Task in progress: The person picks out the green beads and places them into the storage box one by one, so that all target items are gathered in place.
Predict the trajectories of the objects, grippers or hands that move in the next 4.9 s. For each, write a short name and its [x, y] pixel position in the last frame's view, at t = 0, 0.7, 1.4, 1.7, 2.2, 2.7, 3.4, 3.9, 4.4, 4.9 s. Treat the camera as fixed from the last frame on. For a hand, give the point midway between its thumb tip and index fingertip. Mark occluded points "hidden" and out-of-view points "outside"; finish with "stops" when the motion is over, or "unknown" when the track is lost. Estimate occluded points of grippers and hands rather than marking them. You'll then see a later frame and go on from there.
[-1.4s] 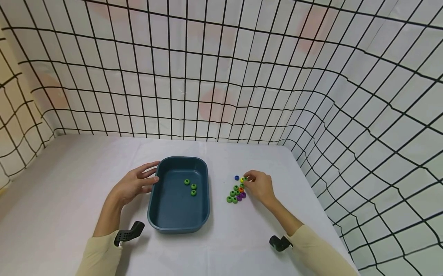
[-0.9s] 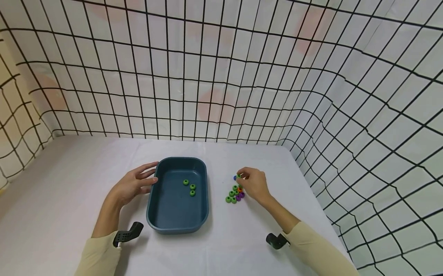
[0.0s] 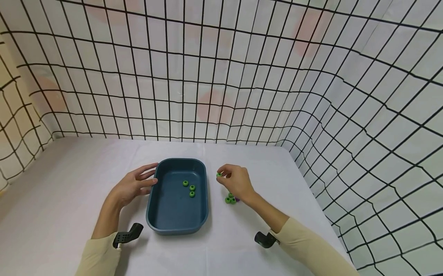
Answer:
green bead: [219, 176] [205, 179] [194, 185] [195, 187] [197, 182] [199, 181] [197, 191] stops
right hand: [221, 176] [207, 178] [196, 185] [197, 186] [199, 182] [200, 180] [201, 180] [200, 180] [200, 179] [210, 177]

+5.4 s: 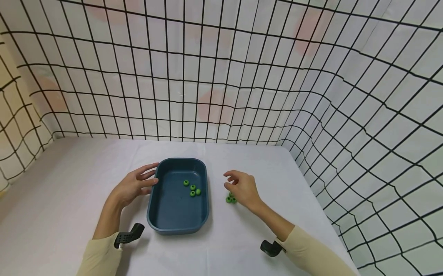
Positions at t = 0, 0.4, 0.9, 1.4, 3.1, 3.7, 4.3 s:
right hand: [227, 180] [237, 182] [241, 184] [244, 184] stops

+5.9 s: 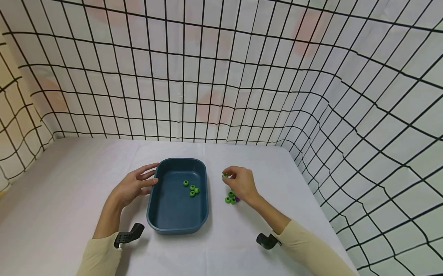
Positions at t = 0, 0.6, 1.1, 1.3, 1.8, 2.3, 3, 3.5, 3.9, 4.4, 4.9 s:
green bead: [225, 175] [213, 173] [204, 175] [200, 176] [193, 176] [189, 180] [188, 181] [186, 189] stops
right hand: [226, 176] [214, 174] [205, 175] [202, 176] [195, 176] [192, 179] [190, 181] [190, 181] [190, 180] [193, 178] [208, 176]

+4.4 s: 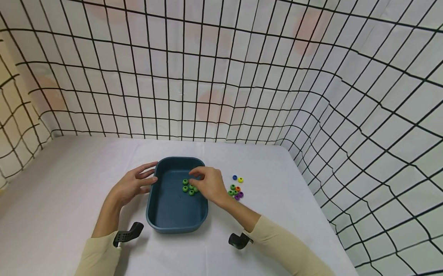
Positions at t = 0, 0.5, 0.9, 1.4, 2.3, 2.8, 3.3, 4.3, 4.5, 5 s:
green bead: [233, 199] [233, 199] [233, 199] [233, 199] [233, 199] [233, 199] [233, 199] [226, 186] [220, 184] [206, 181]
right hand: [193, 177] [208, 175] [222, 179] [230, 187] [234, 195] [234, 199] [234, 199] [227, 187] [221, 184] [208, 181]

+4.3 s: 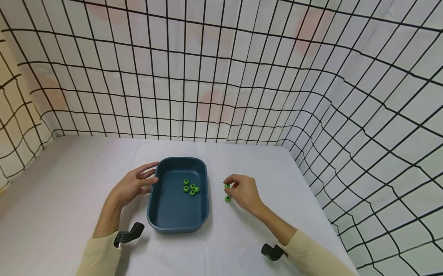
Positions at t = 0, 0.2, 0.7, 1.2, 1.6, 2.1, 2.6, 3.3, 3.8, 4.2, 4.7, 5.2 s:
green bead: [227, 186] [220, 185] [207, 181] [194, 184] [188, 187] [186, 187] [185, 188] [185, 190] [185, 190] [185, 190] [185, 193] [185, 196]
right hand: [228, 187] [222, 185] [208, 181] [197, 184] [190, 186] [188, 186] [186, 188] [185, 190] [185, 190] [185, 190] [185, 189] [196, 185]

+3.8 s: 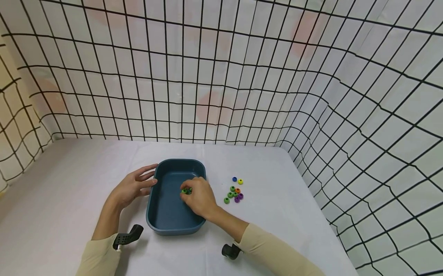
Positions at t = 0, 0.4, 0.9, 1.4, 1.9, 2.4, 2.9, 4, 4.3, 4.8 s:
green bead: [226, 200] [226, 200] [226, 200] [226, 200] [226, 200] [226, 200] [226, 200] [227, 199] [226, 196] [221, 185]
right hand: [184, 191] [184, 191] [184, 190] [195, 186] [213, 183] [228, 189] [230, 198] [229, 201] [228, 197] [223, 186]

